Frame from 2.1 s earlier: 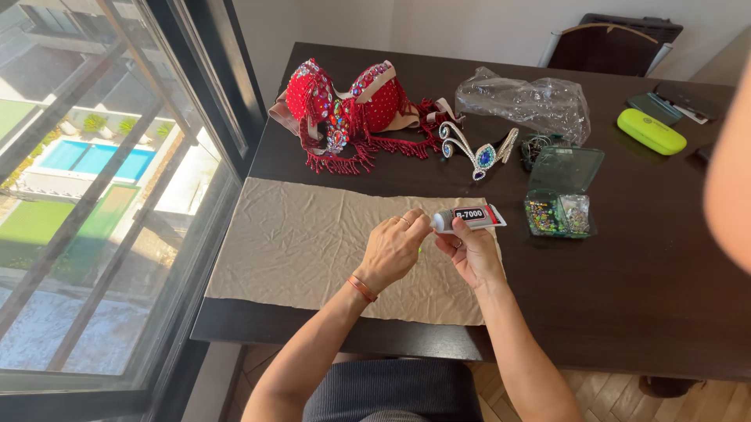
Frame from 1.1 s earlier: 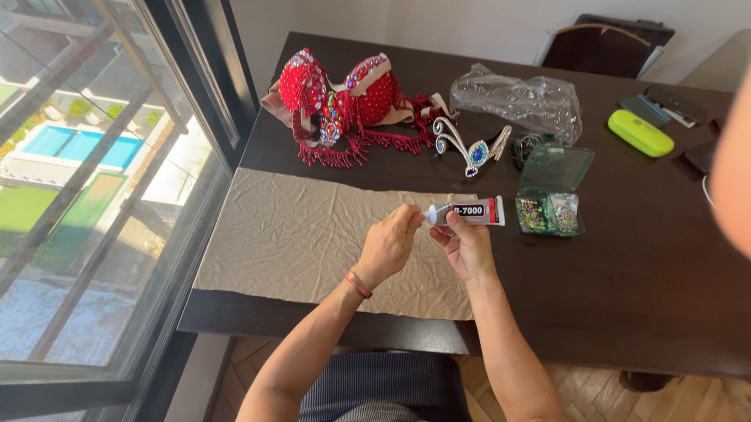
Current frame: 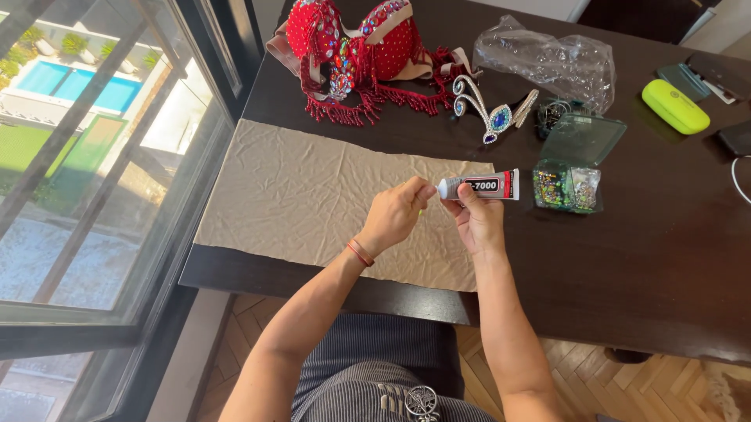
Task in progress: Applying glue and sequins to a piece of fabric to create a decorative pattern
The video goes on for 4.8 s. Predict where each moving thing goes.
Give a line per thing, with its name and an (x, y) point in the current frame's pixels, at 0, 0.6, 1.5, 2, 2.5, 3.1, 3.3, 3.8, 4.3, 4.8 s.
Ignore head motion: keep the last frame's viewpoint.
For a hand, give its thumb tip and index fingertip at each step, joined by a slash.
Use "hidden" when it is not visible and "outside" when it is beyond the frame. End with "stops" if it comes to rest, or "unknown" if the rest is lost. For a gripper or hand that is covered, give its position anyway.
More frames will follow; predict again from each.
B-7000 glue tube: (481, 186) (493, 184) (537, 179) (473, 147) (477, 148) (519, 153) (520, 156) (496, 154) (489, 149) (488, 148)
small white glue cap: (431, 191) (427, 215) (421, 250) (411, 205) (404, 171) (358, 144) (300, 141) (285, 135) (426, 166) (424, 170)
left hand: (432, 191)/(425, 195) (421, 176)/(422, 201) (426, 252)/(421, 240) (414, 227)/(415, 207) (405, 174)/(403, 161) (357, 147)/(354, 133) (303, 143)/(294, 125) (288, 136)/(279, 117) (427, 170)/(427, 153) (427, 173)/(426, 155)
right hand: (461, 185)/(464, 178) (476, 181)/(479, 174) (546, 166)/(530, 167) (475, 134)/(472, 139) (475, 138)/(480, 138) (509, 144)/(514, 141) (509, 147)/(514, 143) (477, 148)/(484, 147) (466, 144)/(475, 144) (464, 145)/(471, 149)

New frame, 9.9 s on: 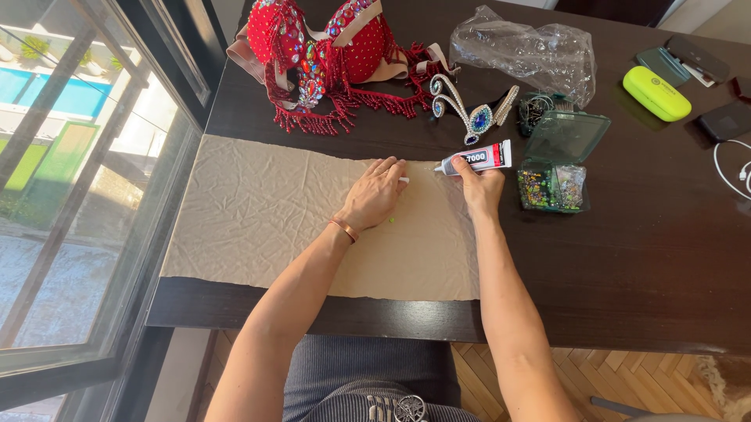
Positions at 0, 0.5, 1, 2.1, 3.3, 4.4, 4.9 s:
B-7000 glue tube: (476, 159) (479, 160) (481, 159) (489, 162) (490, 163) (486, 164) (501, 166)
right hand: (452, 159)/(459, 161) (455, 160)/(463, 161) (459, 159)/(468, 159) (464, 160)/(474, 159) (465, 161)/(475, 160) (464, 163)/(473, 163) (475, 160)/(487, 160)

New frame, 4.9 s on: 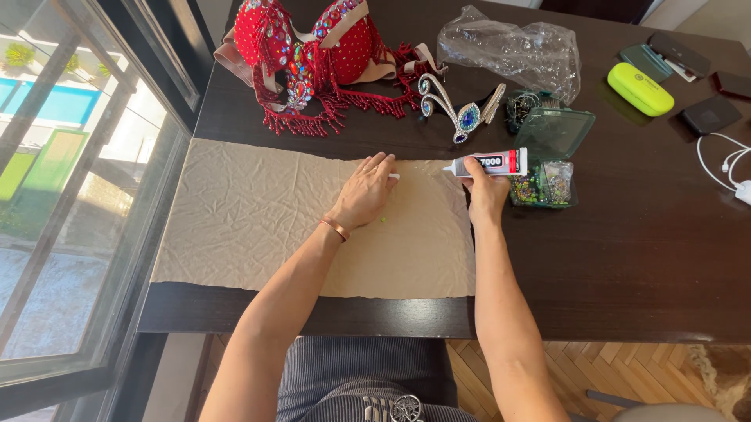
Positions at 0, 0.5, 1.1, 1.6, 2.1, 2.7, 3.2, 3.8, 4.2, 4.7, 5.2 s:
B-7000 glue tube: (489, 164) (471, 167) (472, 167) (472, 167) (472, 167) (480, 166) (476, 164) (480, 164) (468, 142) (423, 132) (419, 131)
small white glue cap: (393, 177) (416, 172) (416, 172) (415, 171) (416, 172) (414, 172) (412, 173) (417, 174) (400, 151) (377, 141) (373, 143)
left hand: (397, 179)/(394, 162) (419, 172)/(420, 171) (419, 171)/(421, 171) (418, 170)/(420, 171) (419, 171)/(421, 171) (413, 171)/(413, 177) (413, 173)/(412, 175) (419, 176)/(417, 178) (406, 156)/(399, 149) (378, 149)/(370, 137) (376, 197)/(366, 161)
right hand: (464, 158)/(476, 158) (462, 155)/(454, 157) (463, 155)/(458, 155) (464, 156)/(459, 156) (464, 157)/(458, 155) (459, 162)/(462, 157) (458, 157)/(458, 155) (471, 153)/(465, 154) (465, 127)/(457, 133) (411, 130)/(452, 125) (402, 151)/(407, 150)

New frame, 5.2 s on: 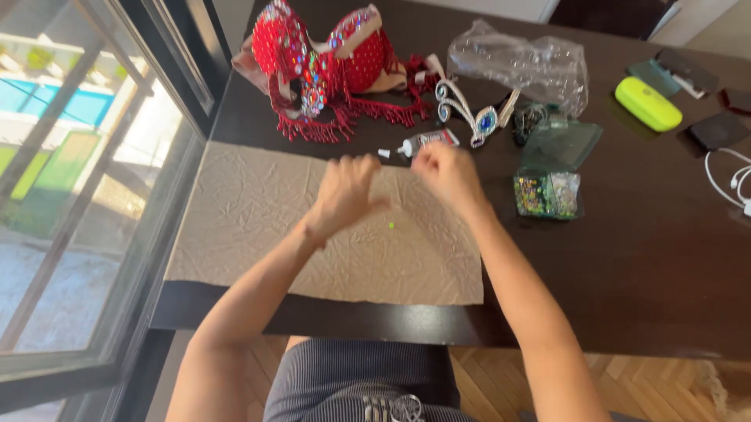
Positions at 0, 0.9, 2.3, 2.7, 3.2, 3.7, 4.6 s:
green sequin: (391, 225) hidden (424, 175) stops
left hand: (386, 207)/(377, 172) (395, 269)/(382, 191) (395, 269)/(385, 194) (395, 269)/(384, 194) (395, 267)/(383, 193) (396, 267)/(383, 193) (411, 239)/(394, 190)
right hand: (413, 162)/(418, 162) (435, 173)/(438, 170) (435, 176)/(426, 170) (437, 175)/(428, 170) (505, 160)/(509, 150) (527, 198)/(527, 197) (518, 179)/(518, 177)

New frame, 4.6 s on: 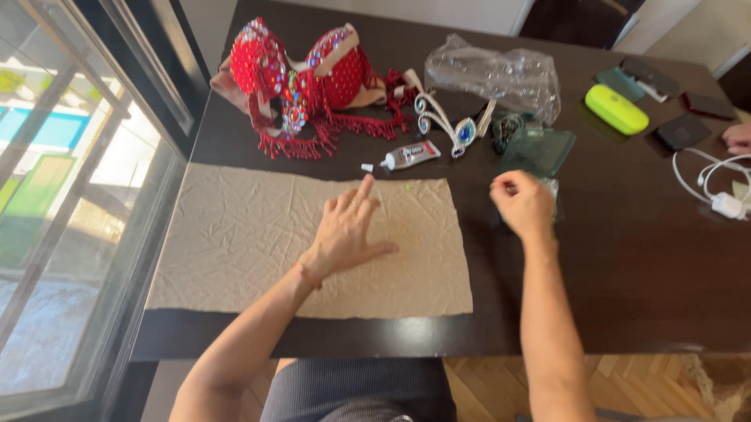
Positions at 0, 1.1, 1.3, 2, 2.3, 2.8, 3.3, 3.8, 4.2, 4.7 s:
left hand: (396, 250)/(377, 202) (388, 286)/(375, 226) stops
right hand: (497, 185)/(497, 183) (414, 190)/(414, 183) (413, 190)/(413, 182) (413, 186)/(414, 182) (419, 182)/(415, 181) (413, 187)/(415, 183) (411, 190)/(415, 185) (418, 184)/(420, 177) (518, 178)/(523, 169) (523, 199)/(520, 200)

